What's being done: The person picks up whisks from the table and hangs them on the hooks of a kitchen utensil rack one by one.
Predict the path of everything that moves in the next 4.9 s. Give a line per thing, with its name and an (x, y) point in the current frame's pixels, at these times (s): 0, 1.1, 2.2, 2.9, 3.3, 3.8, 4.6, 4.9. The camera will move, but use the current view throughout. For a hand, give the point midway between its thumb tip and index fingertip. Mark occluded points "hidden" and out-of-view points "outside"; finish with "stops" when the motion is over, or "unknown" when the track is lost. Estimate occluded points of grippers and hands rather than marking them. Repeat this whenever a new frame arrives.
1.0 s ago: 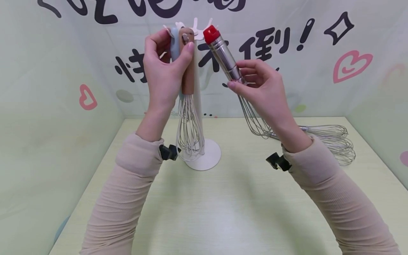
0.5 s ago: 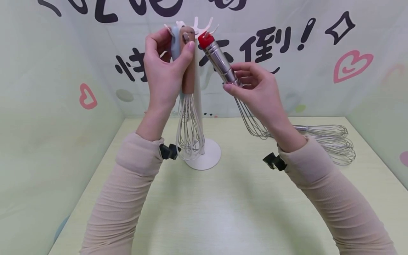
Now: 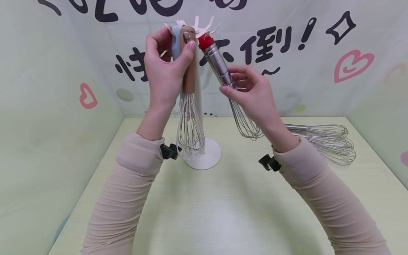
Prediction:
steel whisk with red cap: (226, 82) (215, 85) (206, 85) stops
left hand: (177, 38) (176, 38) (178, 34) (177, 32) (176, 30) (178, 30) stops
right hand: (218, 80) (207, 86) (201, 87) (203, 88) (207, 89) (211, 89) (246, 100) (260, 109)

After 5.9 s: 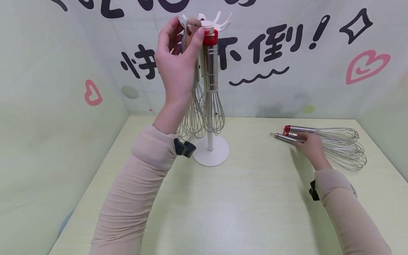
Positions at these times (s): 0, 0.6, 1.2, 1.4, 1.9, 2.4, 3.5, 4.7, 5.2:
all-steel whisk with hanging loop: (315, 147) (315, 147) (315, 149) (315, 150) (315, 151) (316, 152) (315, 151) (307, 147) (297, 137)
left hand: (185, 25) (185, 25) (183, 24) (181, 25) (176, 25) (182, 25) (188, 25) (181, 24) (175, 23)
right hand: (290, 139) (291, 141) (290, 144) (290, 145) (290, 147) (290, 147) (290, 147) (282, 138) (275, 128)

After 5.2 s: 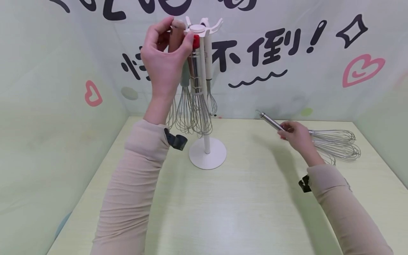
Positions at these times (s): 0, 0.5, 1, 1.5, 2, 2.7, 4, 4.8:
all-steel whisk with hanging loop: (295, 138) (281, 126) (277, 118) (269, 107) (257, 97) (243, 93) (237, 92) (233, 94)
right hand: (273, 130) (267, 117) (264, 106) (257, 95) (246, 87) (232, 86) (226, 85) (222, 86)

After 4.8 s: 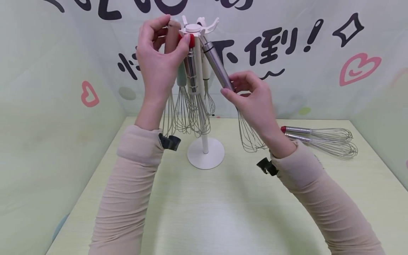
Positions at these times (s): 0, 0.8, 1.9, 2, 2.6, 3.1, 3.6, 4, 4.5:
all-steel whisk with hanging loop: (231, 94) (216, 93) (210, 94) stops
right hand: (220, 85) (208, 90) (203, 93) (204, 93) (213, 89) (229, 89) (248, 91) (263, 97) (275, 107)

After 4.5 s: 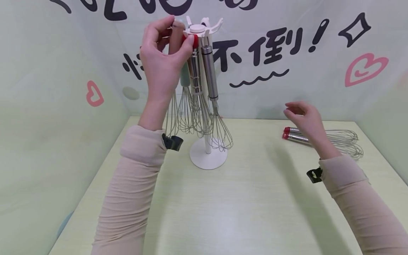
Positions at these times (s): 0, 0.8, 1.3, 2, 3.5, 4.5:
steel whisk with red cap: (322, 144) (322, 144) (321, 143) (320, 143) (318, 148) (305, 138)
right hand: (278, 107) (290, 123) (296, 132) (296, 138) (294, 146) (285, 131)

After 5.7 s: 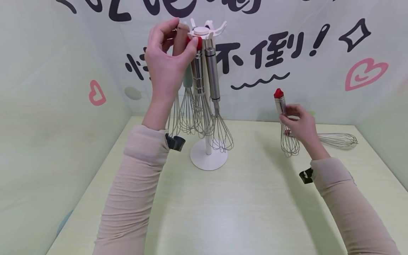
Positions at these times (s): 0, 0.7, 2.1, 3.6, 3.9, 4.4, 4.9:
steel whisk with red cap: (285, 122) (275, 107) (252, 89) (241, 76) (242, 76) (243, 76) (248, 75)
right hand: (276, 111) (268, 98) (245, 80) (231, 64) (232, 64) (233, 63) (236, 61)

